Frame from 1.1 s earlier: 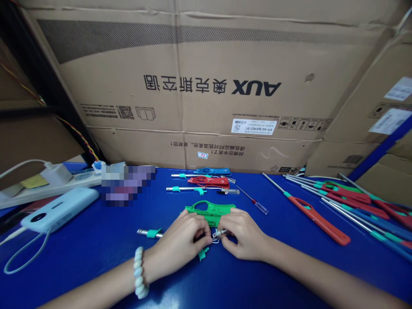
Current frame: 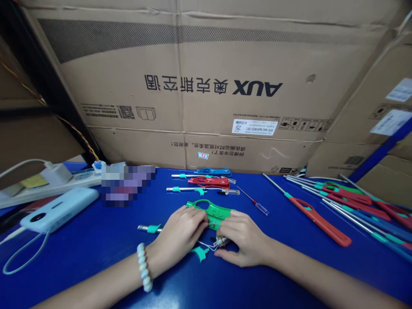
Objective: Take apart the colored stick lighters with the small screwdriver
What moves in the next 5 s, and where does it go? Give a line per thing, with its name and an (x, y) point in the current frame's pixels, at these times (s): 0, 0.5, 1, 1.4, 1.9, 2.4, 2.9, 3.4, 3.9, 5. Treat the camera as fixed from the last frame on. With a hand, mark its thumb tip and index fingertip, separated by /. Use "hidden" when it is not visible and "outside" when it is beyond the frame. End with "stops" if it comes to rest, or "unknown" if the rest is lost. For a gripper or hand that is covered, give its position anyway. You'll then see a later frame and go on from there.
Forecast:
lighter inner assembly with metal nozzle tube: (153, 229) (160, 222) (162, 223) (164, 223) (162, 225) stops
green lighter casing half: (214, 221) (215, 222) (215, 215) (212, 212) stops
left hand: (206, 221)/(205, 228) (210, 226)/(210, 232) (208, 222)/(210, 229) (210, 220)/(212, 226) (213, 220)/(214, 225) (212, 218)/(213, 225) (213, 218)/(213, 227) (213, 219)/(212, 228) (212, 220)/(212, 230) (211, 222)/(210, 234)
right hand: (215, 252)/(220, 243) (223, 240)/(225, 248) (225, 226)/(224, 232) (223, 221)/(224, 221) (218, 223)/(220, 223) (220, 225)/(218, 223) (220, 224)/(218, 221) (220, 224)/(217, 221) (220, 226)/(217, 222) (217, 230)/(216, 227)

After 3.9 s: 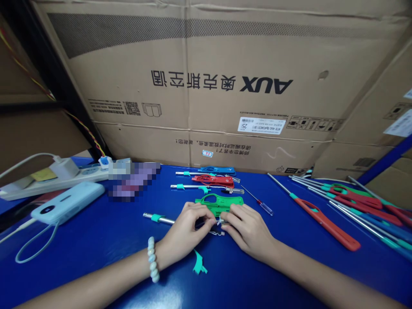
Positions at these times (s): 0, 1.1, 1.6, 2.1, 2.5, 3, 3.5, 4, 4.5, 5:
lighter inner assembly with metal nozzle tube: (165, 221) (165, 222) (166, 221) (165, 220) (190, 223) (196, 223) (198, 221) (197, 221) (196, 217) (196, 217)
green lighter casing half: (219, 209) (219, 209) (219, 209) (219, 209) (219, 209) (216, 214) (219, 225) stops
left hand: (216, 218)/(216, 228) (216, 220)/(215, 232) (214, 222)/(214, 232) (216, 220)/(217, 223) (196, 228)/(195, 223) (190, 221)/(197, 226) (196, 220)/(204, 226) (196, 219)/(202, 227) (196, 216)/(202, 223) (197, 213)/(202, 222)
right hand: (224, 224)/(221, 221) (221, 228)/(220, 225) (221, 228)/(221, 227) (222, 226)/(221, 220) (225, 218)/(225, 218) (227, 218)/(226, 218) (230, 213)/(229, 217) (229, 216)/(225, 216) (232, 218)/(227, 218) (230, 217)/(226, 221)

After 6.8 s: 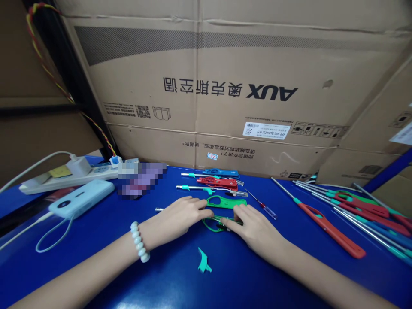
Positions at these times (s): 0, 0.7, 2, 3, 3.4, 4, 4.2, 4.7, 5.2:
lighter inner assembly with metal nozzle tube: (161, 210) (167, 210) (178, 210) (172, 215) (165, 223) (160, 225) (222, 226) stops
green lighter casing half: (220, 224) (220, 224) (221, 225) (221, 225) (221, 226) (222, 226) (223, 230) stops
teal plastic trigger piece: (204, 262) (204, 262) (204, 262) (204, 262) (204, 262) (204, 262) (204, 262) (204, 262) (207, 244)
left hand: (196, 214)/(212, 218) (193, 216)/(213, 221) (208, 222)/(215, 222) (207, 221)/(215, 222) (209, 216)/(215, 222) (210, 222)/(211, 229) (211, 223)/(215, 231) (201, 279)/(214, 267) (207, 259)/(202, 251)
right hand: (231, 221)/(222, 219) (232, 221)/(222, 219) (229, 224)/(224, 220) (231, 227)/(231, 231) (230, 224)/(229, 227) (229, 225)/(228, 228) (230, 228)/(229, 231) (231, 229)/(231, 231) (232, 230)/(232, 234)

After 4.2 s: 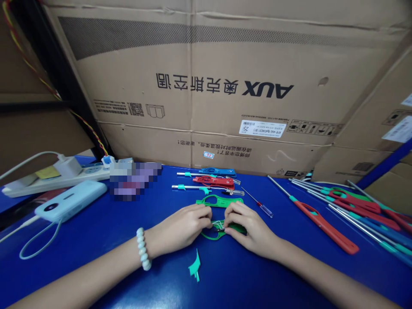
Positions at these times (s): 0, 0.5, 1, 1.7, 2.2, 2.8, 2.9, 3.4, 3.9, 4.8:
lighter inner assembly with metal nozzle tube: (218, 226) (217, 225) (216, 227) (220, 228) (221, 227) (157, 230) (157, 229) (157, 230) (157, 229) (222, 228)
teal plastic trigger piece: (194, 267) (194, 267) (201, 246) (213, 233) (215, 231) stops
left hand: (207, 224)/(211, 231) (196, 281)/(209, 268) (202, 260)/(198, 252) (214, 229)/(213, 232) (215, 227)/(216, 230) (216, 227)/(219, 229) (216, 226)/(219, 228) (214, 225)/(220, 227) (215, 226)/(219, 228) (209, 223)/(222, 228)

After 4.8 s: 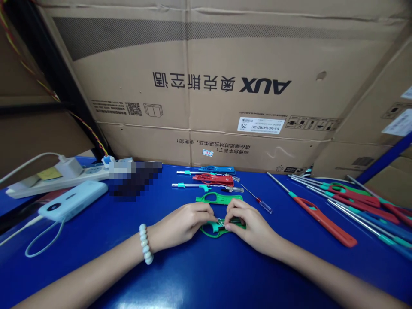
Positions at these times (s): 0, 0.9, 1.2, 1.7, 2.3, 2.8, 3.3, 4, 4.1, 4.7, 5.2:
lighter inner assembly with metal nozzle tube: (221, 224) (221, 225) (156, 229) (157, 230) (158, 231) (185, 224) (183, 225) (222, 224) (222, 224) (158, 222) (167, 213)
left hand: (209, 220)/(221, 225) (210, 221)/(219, 227) (210, 223)/(218, 227) (209, 225)/(220, 228) (217, 231)/(214, 232) (195, 191)/(197, 181) (179, 181)/(174, 170) (210, 222)/(213, 225) (208, 219)/(211, 225) (213, 234)/(209, 227) (212, 229)/(223, 220)
right hand: (227, 224)/(226, 228) (228, 226)/(226, 230) (228, 226)/(227, 229) (228, 225)/(227, 229) (227, 227)/(226, 229) (227, 227)/(229, 232) (233, 236)/(232, 236) (238, 233)/(230, 237) (239, 231)/(230, 237) (241, 228)/(230, 236) (237, 220)/(227, 226)

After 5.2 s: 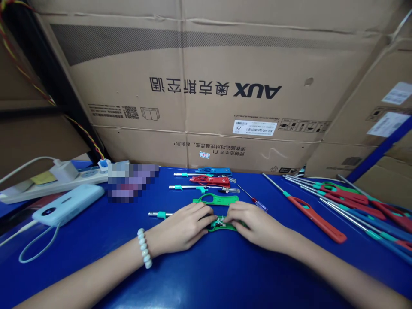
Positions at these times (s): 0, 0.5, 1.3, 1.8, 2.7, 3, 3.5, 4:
left hand: (209, 229)/(220, 221) (208, 228)/(219, 222) (208, 228)/(220, 222) (207, 221)/(210, 218) (207, 219)/(209, 218) (207, 220)/(212, 221) (207, 220)/(213, 220) (203, 211)/(211, 204)
right hand: (234, 219)/(224, 226) (237, 201)/(231, 195) (237, 204)/(229, 195) (236, 203)/(229, 196) (236, 202)/(228, 197) (236, 203)/(228, 197) (237, 202)/(231, 201) (238, 202)/(234, 205)

